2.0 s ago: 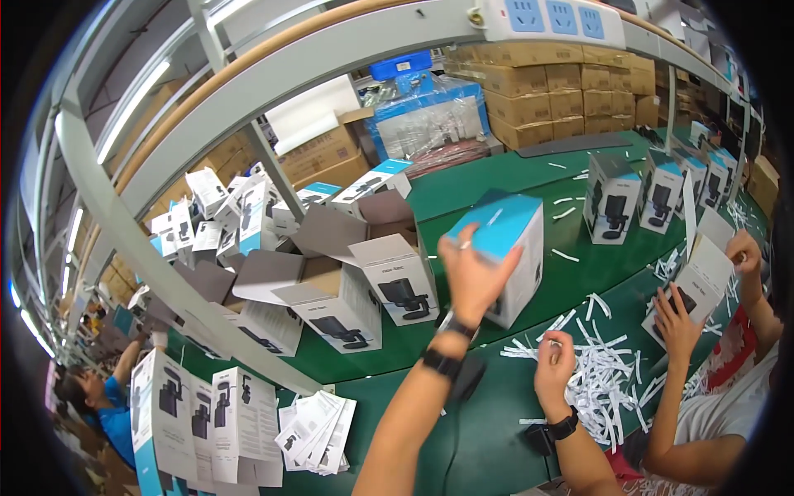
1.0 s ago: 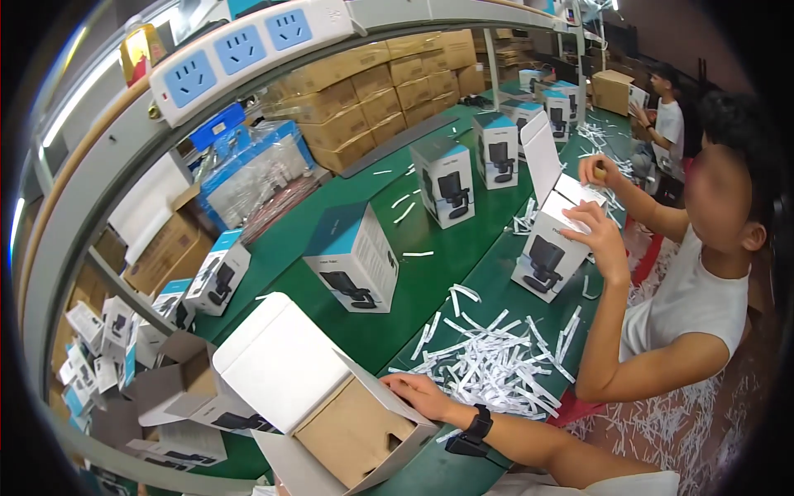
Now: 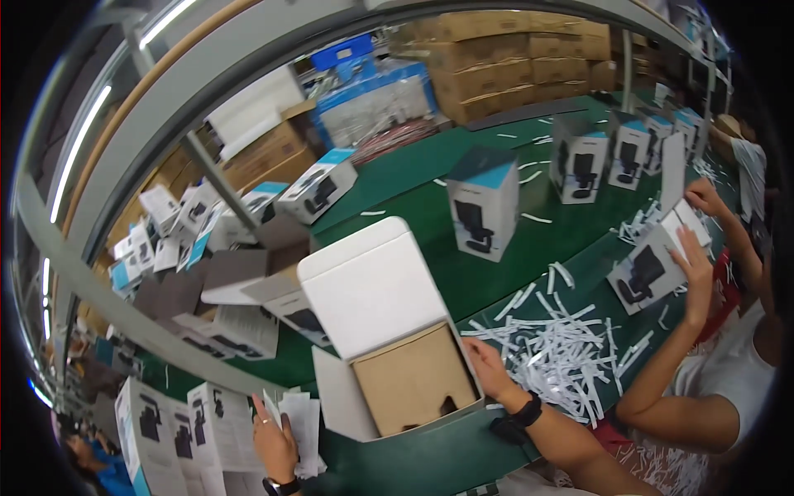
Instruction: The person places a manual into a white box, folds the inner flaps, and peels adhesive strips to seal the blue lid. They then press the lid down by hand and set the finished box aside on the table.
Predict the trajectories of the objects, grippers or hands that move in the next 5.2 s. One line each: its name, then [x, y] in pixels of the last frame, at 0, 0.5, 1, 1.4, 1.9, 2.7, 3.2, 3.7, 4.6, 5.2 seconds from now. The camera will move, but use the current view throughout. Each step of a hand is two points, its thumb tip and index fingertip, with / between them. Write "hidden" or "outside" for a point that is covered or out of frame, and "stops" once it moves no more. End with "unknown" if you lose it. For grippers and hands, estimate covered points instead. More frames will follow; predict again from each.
white product box with blue lid: [484, 205] [484, 205] [484, 205] [484, 205] [484, 205] [519, 199] [524, 203] [510, 204] stops
white product box with blue lid: [409, 378] [409, 375] [396, 370] [396, 370] [396, 370] [396, 370] [396, 370] [396, 370] [404, 373] [397, 372]
white paper manual: [270, 415] [248, 470] hidden hidden hidden hidden hidden hidden hidden hidden
small yellow-handled blade: hidden hidden hidden hidden [562, 123] [565, 191] [544, 207] [516, 227] [453, 317] [388, 341]
left hand: [280, 419]/[262, 396] outside/[173, 430] [295, 435]/[265, 397] [346, 454]/[341, 451] [358, 445]/[353, 441] [363, 442]/[360, 442] [367, 443]/[362, 438] [365, 452]/[349, 435] [430, 416]/[411, 387] [420, 416]/[400, 386]
right hand: [467, 346]/[455, 343] [463, 347]/[452, 343] [507, 204]/[527, 225] [512, 88]/[516, 93] [543, 122]/[543, 122] [545, 187]/[545, 172] [550, 183]/[549, 171] [517, 230]/[517, 211] [437, 334]/[443, 324] [500, 306]/[503, 287]

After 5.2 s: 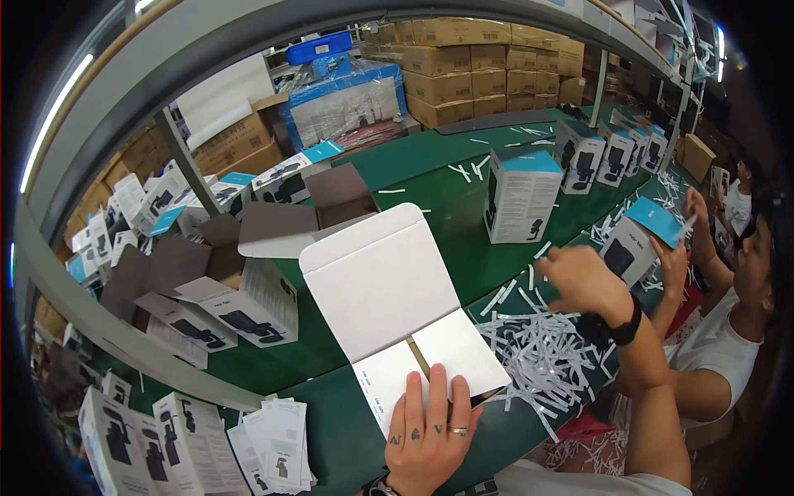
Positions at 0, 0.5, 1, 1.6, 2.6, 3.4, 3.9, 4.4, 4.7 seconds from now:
white product box with blue lid: [426, 370] [413, 381] [398, 386] [381, 381] [329, 433] [316, 411] [342, 392] [298, 419] [260, 334]
small yellow-handled blade: [440, 332] [381, 357] [362, 386] [502, 246] [324, 420] [432, 443] [440, 442] [421, 434] [417, 384]
left hand: [474, 409]/[458, 379] [467, 415]/[450, 391] [457, 423]/[439, 399] [419, 426]/[409, 399] [372, 447]/[365, 431] [327, 443]/[315, 434] [372, 441]/[361, 417] [326, 447]/[308, 398] [309, 320]/[267, 312]
right hand: [533, 290]/[535, 272] [376, 371]/[373, 361] [362, 405]/[355, 392] [483, 234]/[471, 213] [321, 436]/[314, 425] [400, 437]/[395, 409] [401, 431]/[396, 422] [386, 433]/[382, 425] [408, 375]/[402, 371]

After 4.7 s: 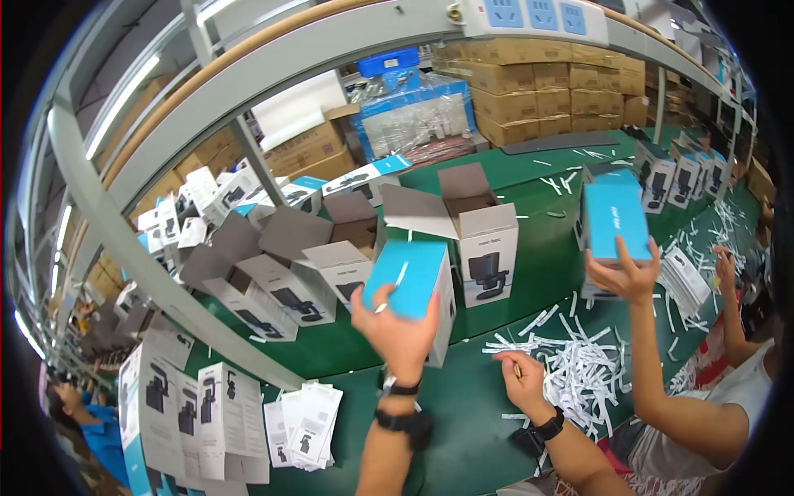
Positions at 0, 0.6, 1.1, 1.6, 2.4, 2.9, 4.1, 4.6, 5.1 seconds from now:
white product box with blue lid: [413, 295] [456, 249] stops
white product box with blue lid: [347, 254] [347, 265] [396, 366] [462, 366] [431, 372] [424, 373] [397, 376] [388, 377] [374, 381]
white paper manual: hidden [309, 424] [309, 424] [300, 412] [250, 411] hidden hidden hidden hidden
small yellow-handled blade: [516, 370] [511, 381] hidden hidden hidden [531, 361] [477, 326] [457, 341] [433, 334]
left hand: [433, 299]/[393, 288] [397, 263]/[343, 256] [403, 407]/[356, 354] [325, 424]/[303, 410] [230, 451]/[161, 388] [379, 406]/[351, 363] [458, 414]/[429, 377] [450, 414]/[421, 379] [429, 417]/[409, 385]
right hand: [509, 361]/[504, 357] [502, 370]/[497, 370] [511, 364]/[506, 354] [506, 383]/[503, 371] [491, 384]/[484, 374] [507, 367]/[503, 349] [457, 337]/[467, 332] [446, 352]/[452, 343] [421, 358]/[419, 348]

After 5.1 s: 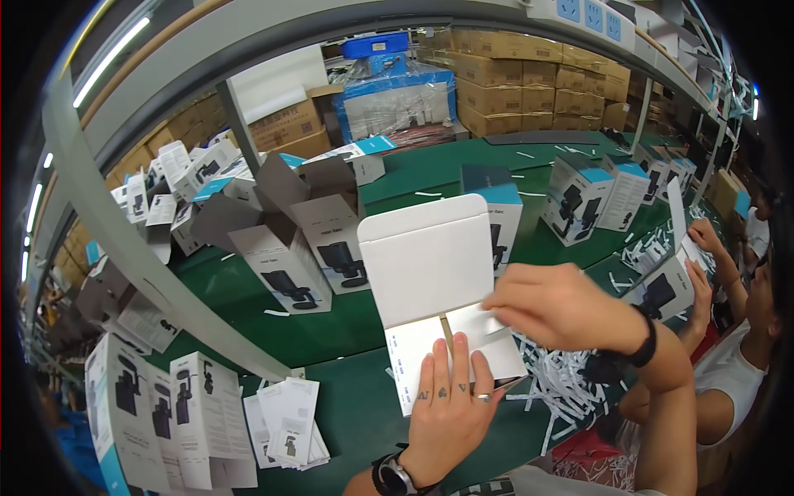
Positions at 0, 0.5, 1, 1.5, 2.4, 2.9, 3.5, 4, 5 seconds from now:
white product box with blue lid: [453, 353] [440, 355] [432, 361] [409, 383] [381, 395] [397, 373] [395, 367] [396, 366] [276, 262]
small yellow-handled blade: [509, 294] [492, 281] [469, 265] [434, 319] [367, 410] hidden hidden hidden hidden
left hand: [494, 391]/[475, 357] [496, 393]/[472, 360] [473, 399]/[456, 366] [427, 425]/[420, 385] [393, 427]/[384, 393] [376, 416]/[355, 403] [391, 436]/[385, 405] [387, 414]/[370, 350] [279, 254]/[253, 244]
right hand: [503, 321]/[501, 310] [400, 330]/[405, 323] [449, 287]/[437, 261] [472, 353]/[454, 339] [364, 429]/[357, 412] [461, 419]/[463, 378] [433, 412]/[435, 397] [444, 409]/[437, 401] [443, 359]/[438, 361]

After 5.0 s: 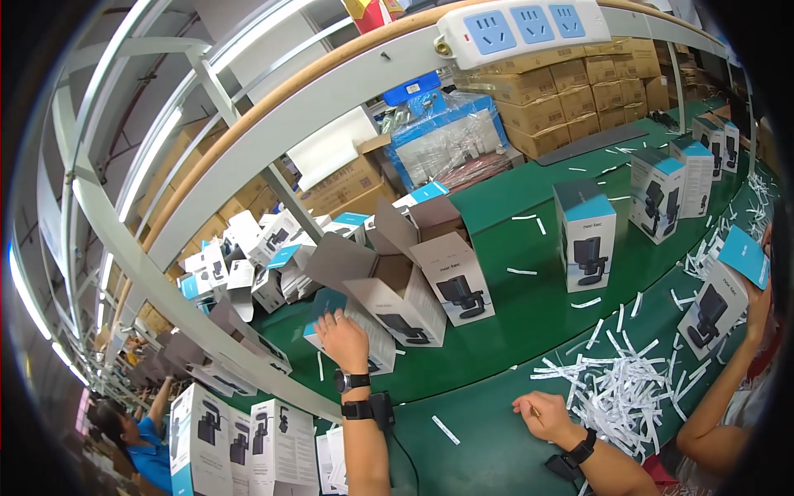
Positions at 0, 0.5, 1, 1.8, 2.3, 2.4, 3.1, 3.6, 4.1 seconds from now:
white product box with blue lid: [352, 335] [372, 345] stops
white product box with blue lid: [397, 298] [403, 298] [470, 420] [496, 412] [481, 415] [486, 415] [484, 437] [477, 435] [473, 440]
white paper manual: [353, 460] [353, 460] [353, 460] outside [407, 460] hidden hidden hidden hidden
small yellow-handled blade: hidden hidden hidden hidden hidden hidden [564, 389] [555, 424] [514, 388]
left hand: [358, 316]/[331, 309] [415, 310]/[361, 299] [457, 482]/[430, 448] outside/[299, 493] [419, 466]/[389, 419] [425, 465]/[412, 418] [528, 466]/[494, 441] [523, 463]/[489, 436] [519, 470]/[483, 444]
right hand: [524, 401]/[519, 403] [518, 409]/[514, 407] [525, 401]/[514, 399] [536, 401]/[527, 390] [529, 394]/[518, 390] [533, 393]/[524, 386] [553, 401]/[553, 382] [536, 428]/[538, 417] [524, 402]/[524, 391]

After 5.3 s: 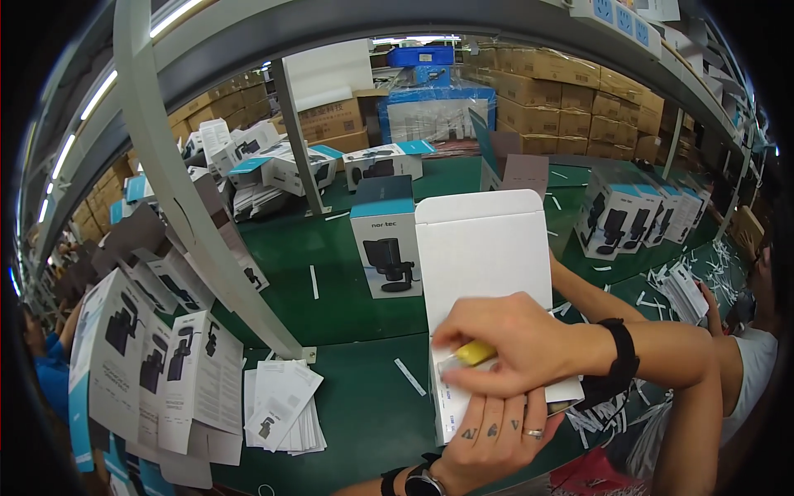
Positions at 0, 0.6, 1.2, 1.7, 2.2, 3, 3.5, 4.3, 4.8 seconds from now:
white product box with blue lid: [496, 372] [498, 369] [491, 392] [475, 390] [500, 398] [479, 370] [464, 374] [441, 361] [395, 220]
small yellow-handled blade: [469, 355] [583, 253] [502, 408] [486, 413] [552, 329] [565, 409] [557, 391] [546, 370] [481, 391]
left hand: [554, 409]/[531, 381] [538, 414]/[520, 378] [488, 423]/[483, 396] [480, 429]/[480, 404] [441, 406]/[386, 337] [436, 427]/[420, 412] [458, 451]/[449, 422] [415, 407]/[382, 336] [415, 204]/[381, 202]
right hand: [454, 372]/[448, 353] [585, 245]/[581, 230] [511, 410]/[489, 391] [474, 434]/[454, 414] [529, 369]/[529, 329] [535, 408]/[543, 372] [514, 424]/[518, 408] [521, 375]/[515, 354] [470, 394]/[482, 391]

